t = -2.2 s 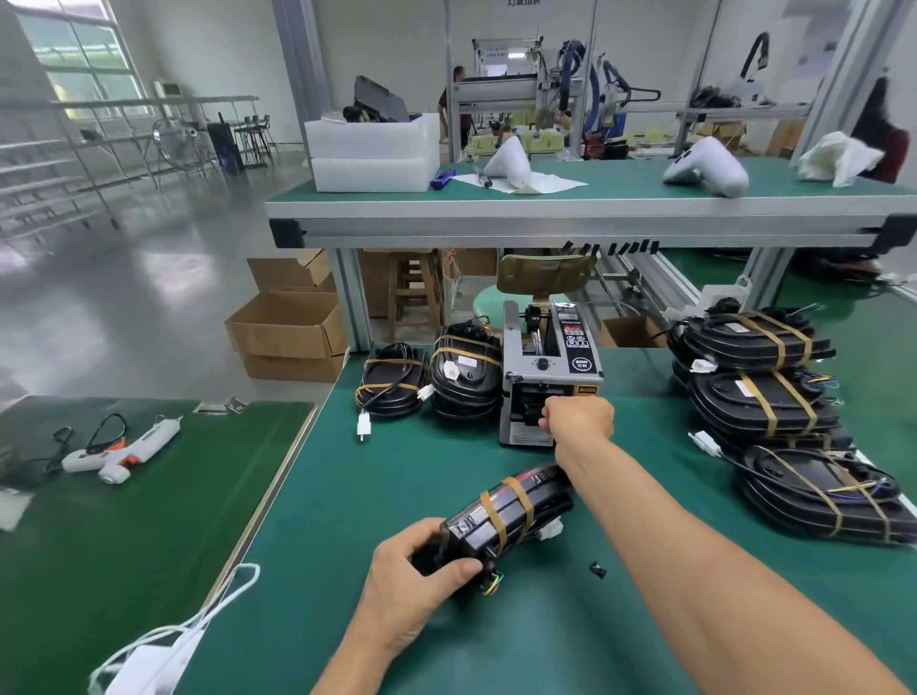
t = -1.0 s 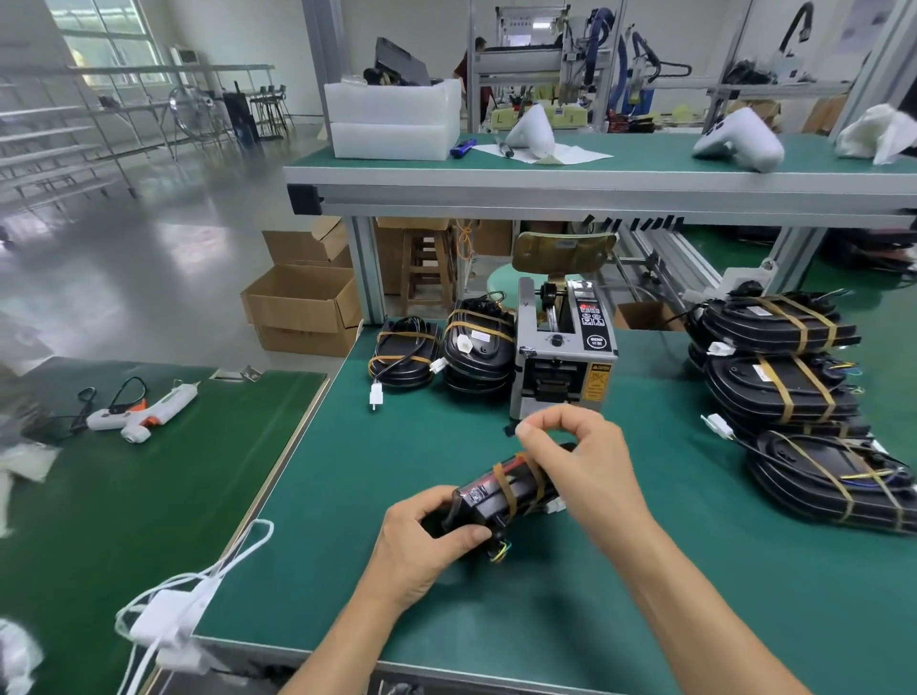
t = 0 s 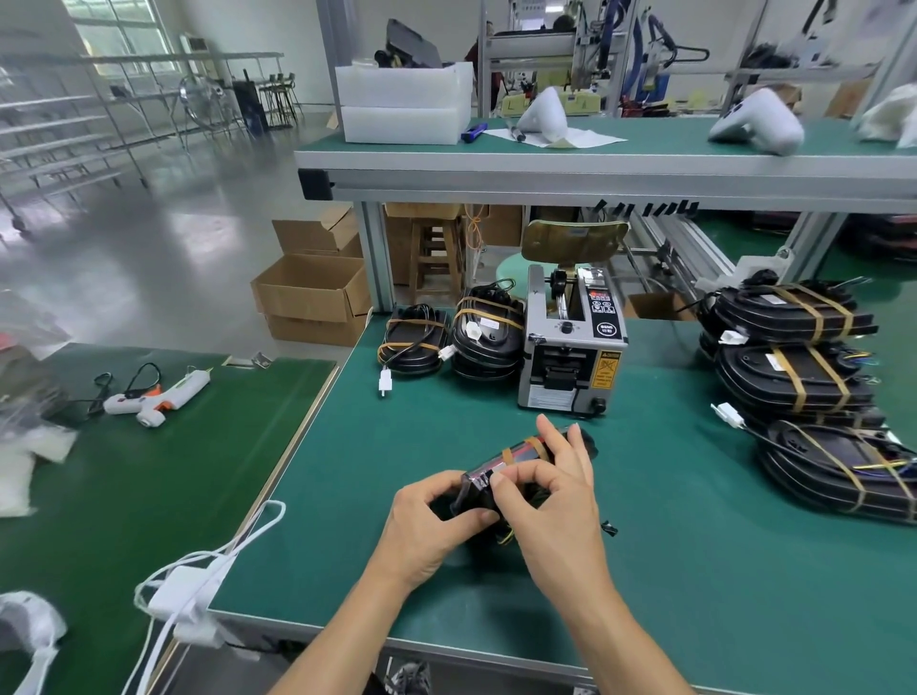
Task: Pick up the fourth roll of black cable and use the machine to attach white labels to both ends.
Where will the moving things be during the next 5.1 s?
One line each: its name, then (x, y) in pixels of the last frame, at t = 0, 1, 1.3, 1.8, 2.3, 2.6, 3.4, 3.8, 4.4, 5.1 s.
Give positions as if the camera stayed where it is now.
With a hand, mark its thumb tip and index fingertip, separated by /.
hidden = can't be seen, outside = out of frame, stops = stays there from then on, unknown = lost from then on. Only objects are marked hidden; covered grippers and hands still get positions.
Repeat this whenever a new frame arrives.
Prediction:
black oval cable unit with red strip and tan bands: (502, 476) (496, 478) (485, 486) (501, 484) (520, 478) stops
right hand: (493, 475)/(491, 478) (489, 474)/(499, 479) (498, 469)/(509, 470) (516, 429)/(535, 440) (577, 372)/(564, 371) (566, 366)/(570, 367) (575, 387)/(577, 398) (567, 435)/(566, 446) (567, 441)/(567, 452) (562, 431)/(570, 438)

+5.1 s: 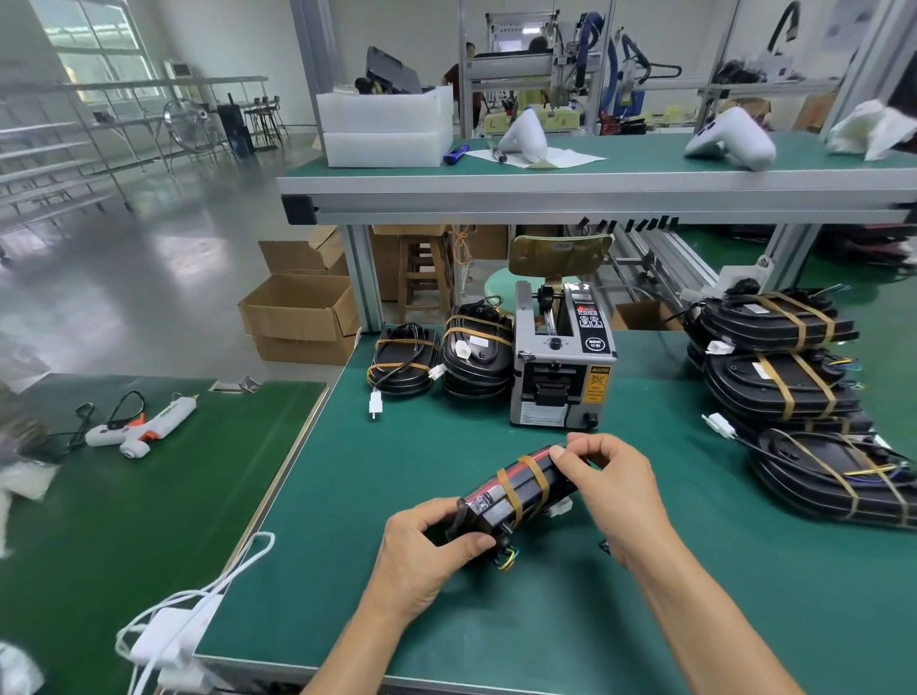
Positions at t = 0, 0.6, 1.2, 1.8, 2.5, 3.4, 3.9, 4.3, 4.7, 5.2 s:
black oval cable unit with red strip and tan bands: (516, 494) (516, 491) (492, 470) (494, 482) (491, 481) (495, 483) stops
left hand: (493, 533)/(485, 506) (492, 530)/(483, 506) (476, 519)/(478, 486) (492, 536)/(485, 505) (491, 533)/(483, 500) (493, 536)/(488, 506) (497, 540)/(492, 503) stops
right hand: (555, 449)/(563, 456) (567, 423)/(561, 434) (470, 478)/(524, 389) (572, 386)/(571, 372) (568, 394)/(552, 396) (542, 399)/(536, 406) (525, 422)/(526, 435) (528, 422)/(531, 434) (529, 422)/(528, 434) (530, 427)/(532, 421)

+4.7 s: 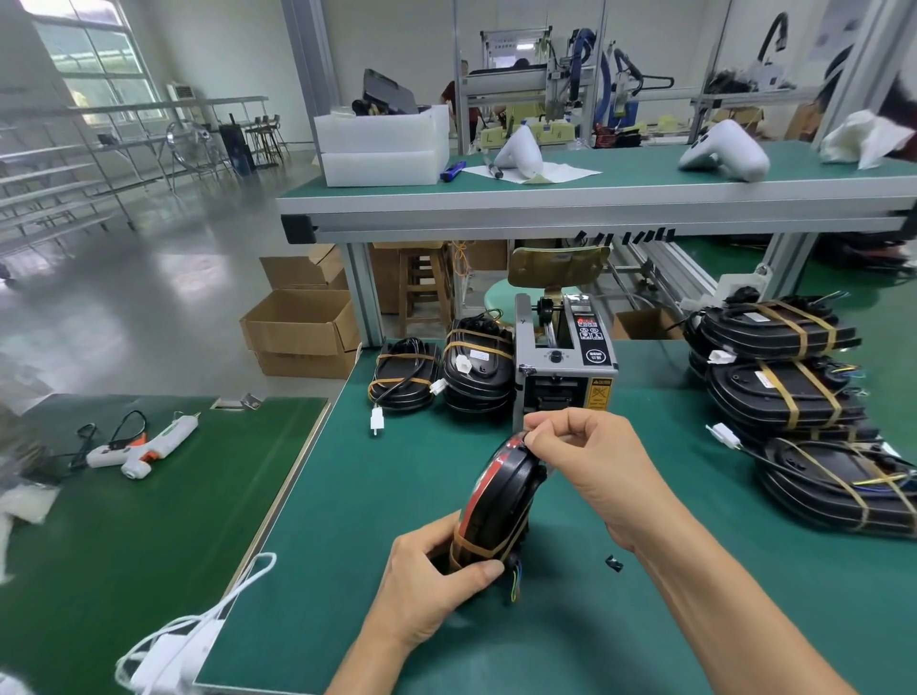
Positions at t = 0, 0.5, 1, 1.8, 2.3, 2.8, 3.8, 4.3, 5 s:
black oval cable unit with red strip and tan bands: (500, 504) (499, 508) (502, 516) (504, 511) (464, 512) (471, 498) (473, 499) (466, 506) (465, 506)
left hand: (501, 559)/(493, 522) (501, 562)/(494, 526) (509, 573)/(496, 528) (510, 570)/(482, 491) (486, 547)/(472, 495) (476, 552)/(469, 539) (479, 551)/(469, 529) (476, 551)/(466, 534) (473, 550)/(462, 538)
right hand: (531, 438)/(530, 450) (532, 443)/(534, 437) (525, 444)/(525, 422) (494, 499)/(524, 420) (433, 570)/(449, 468) (568, 406)/(564, 396) (558, 398)/(557, 401) (494, 458)/(495, 474) (488, 460)/(489, 476)

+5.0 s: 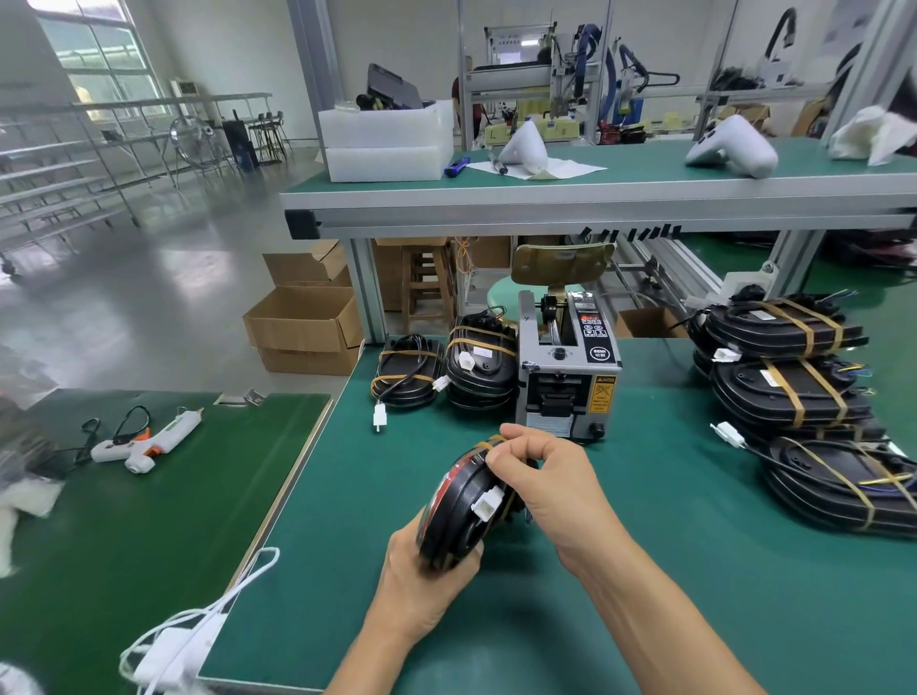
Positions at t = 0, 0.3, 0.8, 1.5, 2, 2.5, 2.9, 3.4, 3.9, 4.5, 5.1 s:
right hand: (492, 457)/(492, 473) (491, 456)/(492, 471) (480, 454)/(492, 478) (546, 412)/(539, 409) (567, 403)/(561, 411) (559, 391)/(560, 395) (535, 424)/(536, 426) (527, 437)/(524, 443) (526, 435)/(524, 442) (523, 427)/(528, 441) (524, 432)/(530, 436)

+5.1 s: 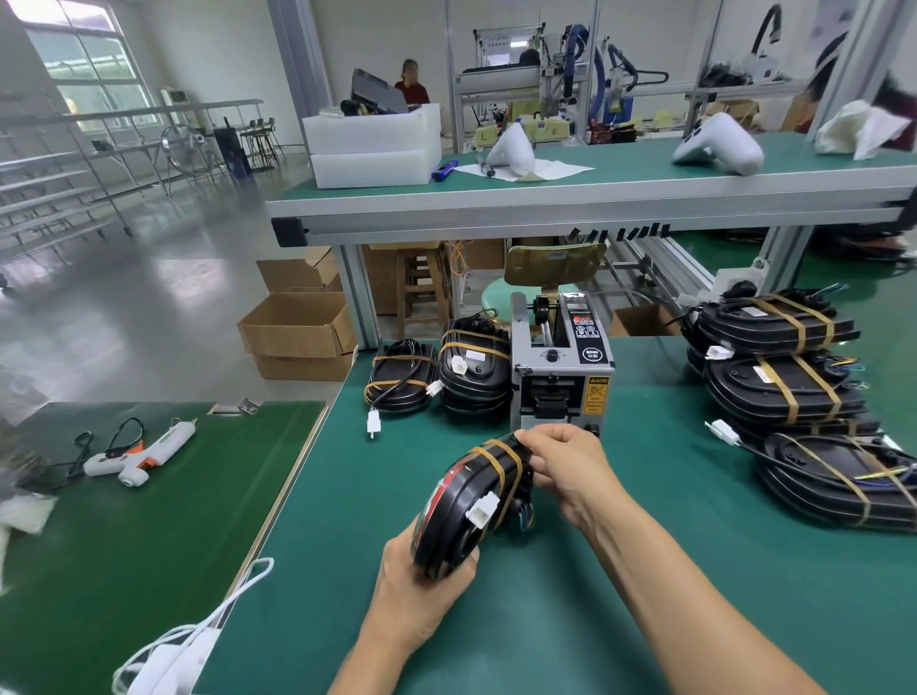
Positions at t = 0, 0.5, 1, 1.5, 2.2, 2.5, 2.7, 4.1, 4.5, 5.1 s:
black oval cable unit with red strip and tan bands: (470, 504) (471, 507) (489, 504) (478, 498) (469, 495) stops
left hand: (474, 555)/(461, 542) (474, 557)/(465, 535) (489, 563)/(474, 490) (492, 555)/(463, 477) (475, 555)/(469, 530) (475, 555)/(469, 528) (475, 555)/(471, 526) (476, 552)/(468, 533) stops
right hand: (518, 436)/(524, 439) (506, 425)/(503, 437) (525, 426)/(517, 441) (485, 447)/(490, 418) (570, 414)/(564, 405) (567, 401)/(553, 404) (565, 396)/(553, 401) (505, 429)/(497, 433) stops

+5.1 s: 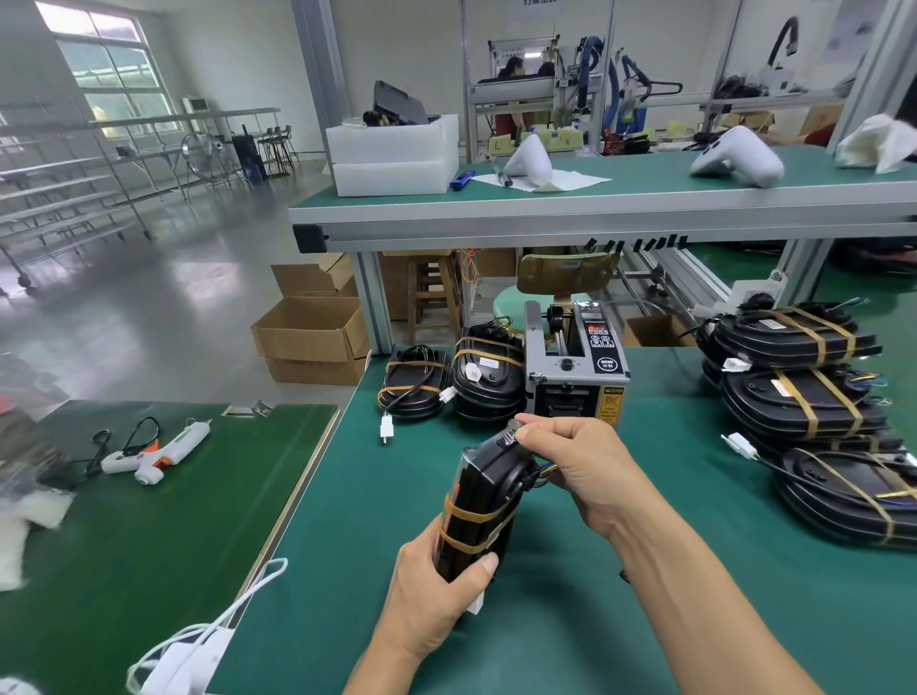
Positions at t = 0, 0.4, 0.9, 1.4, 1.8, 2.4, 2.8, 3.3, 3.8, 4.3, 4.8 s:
left hand: (489, 561)/(482, 543) (488, 560)/(481, 543) (487, 559)/(479, 541) (485, 559)/(479, 538) (487, 560)/(480, 539) (490, 563)/(481, 538) (487, 560)/(481, 534) (486, 560)/(481, 536) (489, 561)/(486, 536) (488, 559)/(486, 530) (483, 551)/(472, 523)
right hand: (515, 438)/(509, 444) (512, 439)/(511, 446) (511, 441)/(512, 450) (511, 439)/(510, 449) (511, 441)/(510, 447) (502, 425)/(509, 409) (501, 422)/(499, 406) (496, 422)/(498, 407) (481, 439)/(499, 407) (502, 429)/(500, 407) (514, 430)/(514, 423)

